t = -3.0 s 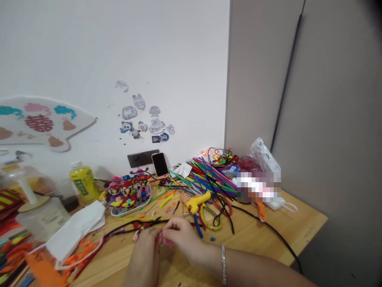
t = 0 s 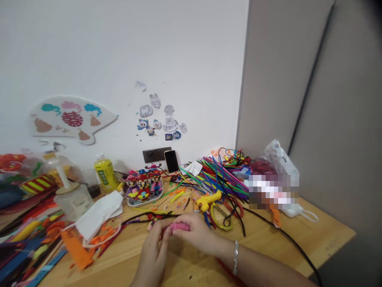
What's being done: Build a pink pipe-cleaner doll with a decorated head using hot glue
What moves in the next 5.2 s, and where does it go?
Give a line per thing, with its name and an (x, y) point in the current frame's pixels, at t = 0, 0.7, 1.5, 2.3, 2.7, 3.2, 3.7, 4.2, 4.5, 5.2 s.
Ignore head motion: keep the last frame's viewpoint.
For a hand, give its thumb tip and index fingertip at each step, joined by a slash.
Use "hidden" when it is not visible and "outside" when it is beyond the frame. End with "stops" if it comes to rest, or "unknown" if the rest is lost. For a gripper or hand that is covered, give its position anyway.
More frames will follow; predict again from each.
left hand: (171, 229)/(175, 225) (172, 232)/(177, 224) (176, 235)/(180, 229) (175, 238)/(182, 228) (176, 237)/(183, 229) (176, 239)/(183, 232) (176, 239)/(182, 234) (177, 239)/(183, 230) (178, 239)/(181, 230) (177, 241)/(181, 234)
right hand: (174, 232)/(168, 230) (174, 229)/(172, 233) (175, 233)/(174, 236) (175, 236)/(177, 238) (175, 237)/(178, 239) (174, 241)/(174, 239) (173, 242)/(173, 237) (174, 248)/(175, 239) stops

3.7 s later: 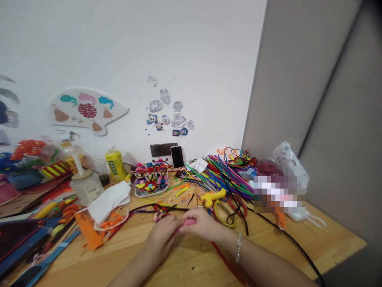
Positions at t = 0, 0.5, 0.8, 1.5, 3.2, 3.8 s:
pink coiled pipe-cleaner doll body: (186, 223) (187, 223) (186, 224) (186, 225) (173, 211) (143, 208)
right hand: (178, 233)/(178, 228) (179, 238)/(180, 230) (178, 235)/(179, 231) (178, 235)/(180, 232) (182, 210)/(177, 225) (185, 218)/(183, 226)

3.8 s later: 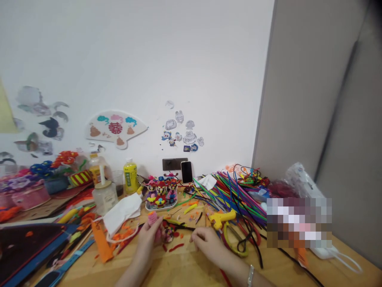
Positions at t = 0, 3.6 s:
right hand: (194, 239)/(192, 247) (268, 182)/(266, 186)

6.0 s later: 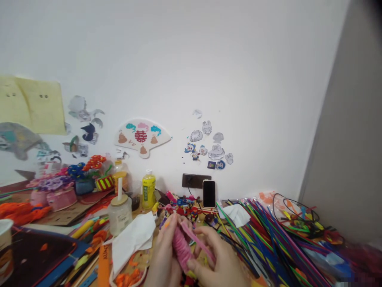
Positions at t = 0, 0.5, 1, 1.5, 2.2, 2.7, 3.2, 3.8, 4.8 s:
pink coiled pipe-cleaner doll body: (182, 247) (190, 226) (196, 230) (203, 233) (209, 225) (207, 224) (209, 229) (208, 226) (202, 220)
pink pipe cleaner: (196, 238) (207, 226) (229, 234) (228, 245) hidden hidden hidden hidden (210, 235)
left hand: (180, 214)/(182, 226) (196, 227)/(197, 223) unknown
right hand: (193, 264)/(192, 235) (208, 235)/(206, 218) (221, 233)/(208, 228) (211, 241)/(205, 234) (205, 234)/(202, 237) (207, 236)/(206, 242) (211, 240)/(205, 231) (209, 232)/(207, 232) (204, 238)/(200, 233)

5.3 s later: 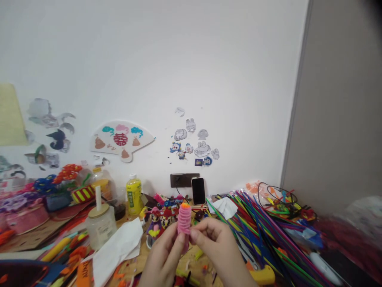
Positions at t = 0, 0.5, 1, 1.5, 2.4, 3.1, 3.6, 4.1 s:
pink coiled pipe-cleaner doll body: (184, 226) (192, 236) (190, 229) (193, 229) (193, 230) (200, 224) (221, 205) (222, 208)
pink pipe cleaner: (195, 237) (202, 237) (210, 238) (217, 238) hidden hidden hidden hidden
left hand: (185, 233)/(191, 225) (184, 234)/(186, 218) (189, 243)/(190, 228) (192, 237)/(201, 231) (194, 240)/(195, 238) (202, 240)/(201, 230) unknown
right hand: (189, 231)/(190, 237) (191, 245)/(187, 237) (188, 236)/(197, 242) (190, 236)/(193, 224) (194, 241)/(191, 239) (198, 234)/(197, 227) (221, 214)/(219, 215) (226, 216)/(215, 218)

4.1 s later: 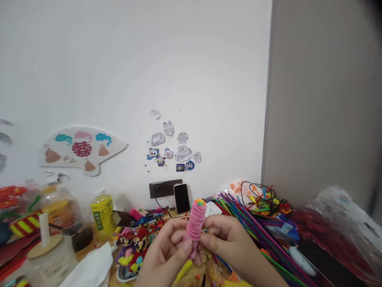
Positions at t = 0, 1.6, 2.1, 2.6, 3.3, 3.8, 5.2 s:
pink coiled pipe-cleaner doll body: (195, 227) (182, 229) (186, 236) (182, 227) (189, 248) (187, 219) (185, 225)
pink pipe cleaner: hidden hidden (207, 244) hidden hidden (203, 229) (210, 228)
right hand: (198, 239)/(189, 240) (192, 243)/(190, 235) (198, 254)/(193, 244) (192, 237)/(192, 236) (196, 246)/(201, 245) (197, 232)/(196, 234) (199, 232)/(200, 234)

